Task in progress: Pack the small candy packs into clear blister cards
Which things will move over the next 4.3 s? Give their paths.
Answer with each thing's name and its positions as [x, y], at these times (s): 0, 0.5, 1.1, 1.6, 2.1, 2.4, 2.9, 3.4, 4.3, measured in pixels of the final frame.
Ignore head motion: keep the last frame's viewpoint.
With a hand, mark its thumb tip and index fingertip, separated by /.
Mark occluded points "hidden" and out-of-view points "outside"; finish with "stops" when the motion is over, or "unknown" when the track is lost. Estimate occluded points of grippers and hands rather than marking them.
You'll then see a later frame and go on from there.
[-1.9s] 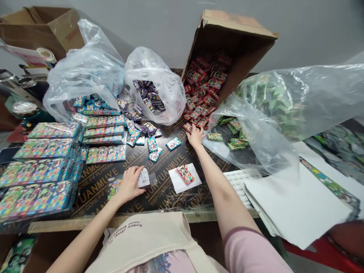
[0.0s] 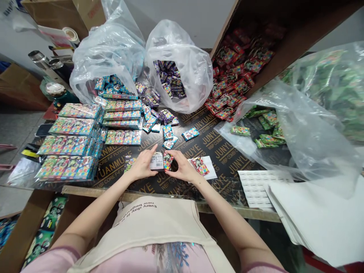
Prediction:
clear blister card sleeve with printed insert: [146, 163] [148, 163] [152, 162] [149, 166] [147, 168] [148, 166] [138, 170] [147, 167] [159, 178]
green candy pack: [241, 131] [241, 131] [241, 131] [242, 128] [209, 143] [208, 144] [171, 161] [167, 168] hidden
left hand: [156, 171]/[158, 145] [157, 172]/[157, 144] [158, 172]/[158, 144] [156, 171]/[170, 156] [158, 175]/[165, 164] [155, 173]/[164, 156] [172, 156]/[173, 160] [153, 178]/[159, 152] [157, 154]/[158, 151]
right hand: [167, 171]/[165, 152] [174, 168]/[170, 150] [168, 171]/[170, 147] [237, 132]/[247, 121] [211, 138]/[211, 134] [211, 153]/[205, 134] [173, 172]/[172, 148] [167, 178]/[165, 155] [171, 156]/[172, 148]

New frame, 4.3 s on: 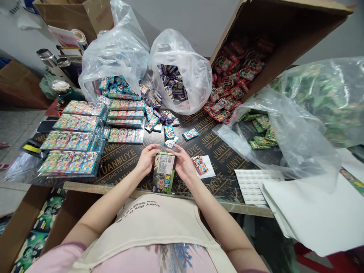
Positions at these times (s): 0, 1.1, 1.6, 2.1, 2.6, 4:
left hand: [161, 151]/[161, 148] [166, 157]/[171, 159] [166, 156]/[170, 157] [164, 157]/[165, 158] [169, 158]/[170, 154] [163, 159]/[167, 155]
right hand: [175, 153]/[175, 146] [202, 151]/[200, 149] [208, 154]/[209, 157] [167, 153]/[170, 155] [168, 152]/[171, 149] [189, 158]/[188, 159]

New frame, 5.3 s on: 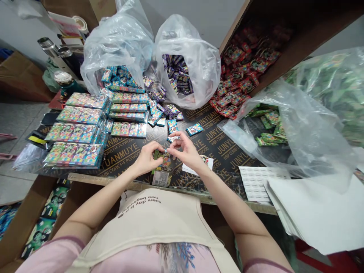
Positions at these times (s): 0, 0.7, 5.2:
left hand: [162, 157]/[164, 154] [163, 160]/[163, 157] [172, 123]/[166, 120]
right hand: [166, 149]/[169, 138] [174, 141]/[175, 138] unknown

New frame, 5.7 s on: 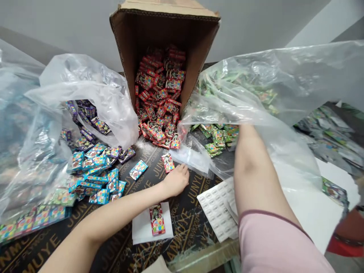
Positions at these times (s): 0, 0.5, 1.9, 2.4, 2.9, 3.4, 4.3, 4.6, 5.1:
left hand: [188, 182]/[189, 171] [168, 193]/[165, 181] outside/[105, 240] outside outside outside outside/[69, 256] outside outside

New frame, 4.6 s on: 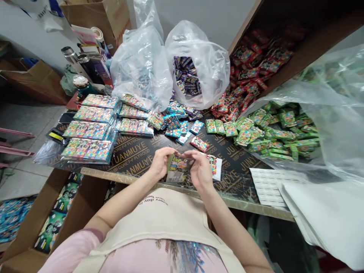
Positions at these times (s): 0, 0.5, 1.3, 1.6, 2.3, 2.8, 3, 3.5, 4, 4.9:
clear blister card sleeve with printed insert: [179, 168] [178, 170] [174, 165] [154, 162] [147, 163] [144, 158] [147, 153] [153, 152] [150, 157] [139, 160]
blue candy pack: hidden hidden hidden [198, 127] [176, 150] [176, 146] [174, 150] [173, 149] hidden hidden
purple candy pack: hidden hidden hidden hidden hidden hidden hidden hidden [195, 116] [176, 162]
left hand: [173, 150]/[175, 151] [177, 160]/[177, 157] [168, 153]/[171, 151] [142, 147]/[140, 144] [161, 174]/[170, 157] [158, 162]/[163, 143] [162, 161]/[166, 136] [166, 160]/[167, 134] [164, 166]/[170, 152] [153, 163]/[158, 151]
right hand: [193, 152]/[186, 152] [190, 160]/[187, 158] [203, 153]/[207, 139] [185, 145]/[191, 133] [182, 143]/[180, 139] [176, 155]/[178, 138] [176, 159]/[173, 142] [173, 155]/[174, 138] [192, 121]/[199, 111] [175, 171]/[182, 163]

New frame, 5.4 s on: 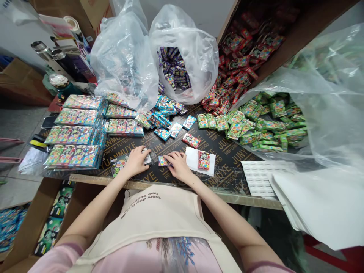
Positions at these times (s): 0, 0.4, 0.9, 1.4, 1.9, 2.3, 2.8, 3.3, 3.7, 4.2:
clear blister card sleeve with printed insert: [131, 163] [132, 162] [143, 162] [145, 163] [135, 160] [130, 155] [144, 160] [146, 160] [142, 159] [140, 160]
red candy pack: [191, 140] [191, 140] [191, 140] [189, 139] [158, 171] [160, 168] [167, 160] hidden hidden hidden
green candy pack: [202, 121] [202, 121] [202, 121] [202, 121] [202, 121] [202, 121] [202, 121] [204, 121] [191, 132] [171, 146]
left hand: [146, 165]/[150, 151] [147, 165]/[151, 149] [157, 170]/[161, 144] [158, 168]/[165, 154] [150, 163]/[154, 152] [146, 158]/[145, 133] [160, 169]/[161, 140] [163, 167]/[169, 144] [168, 158]/[167, 144] [167, 148]/[166, 149]
right hand: [169, 167]/[162, 155] [170, 169]/[168, 149] [165, 171]/[162, 150] [187, 140]/[189, 129] [171, 163]/[166, 149] [162, 176]/[156, 157] [166, 169]/[162, 147] [202, 130]/[205, 118] [201, 132]/[195, 125] [172, 158]/[175, 136]

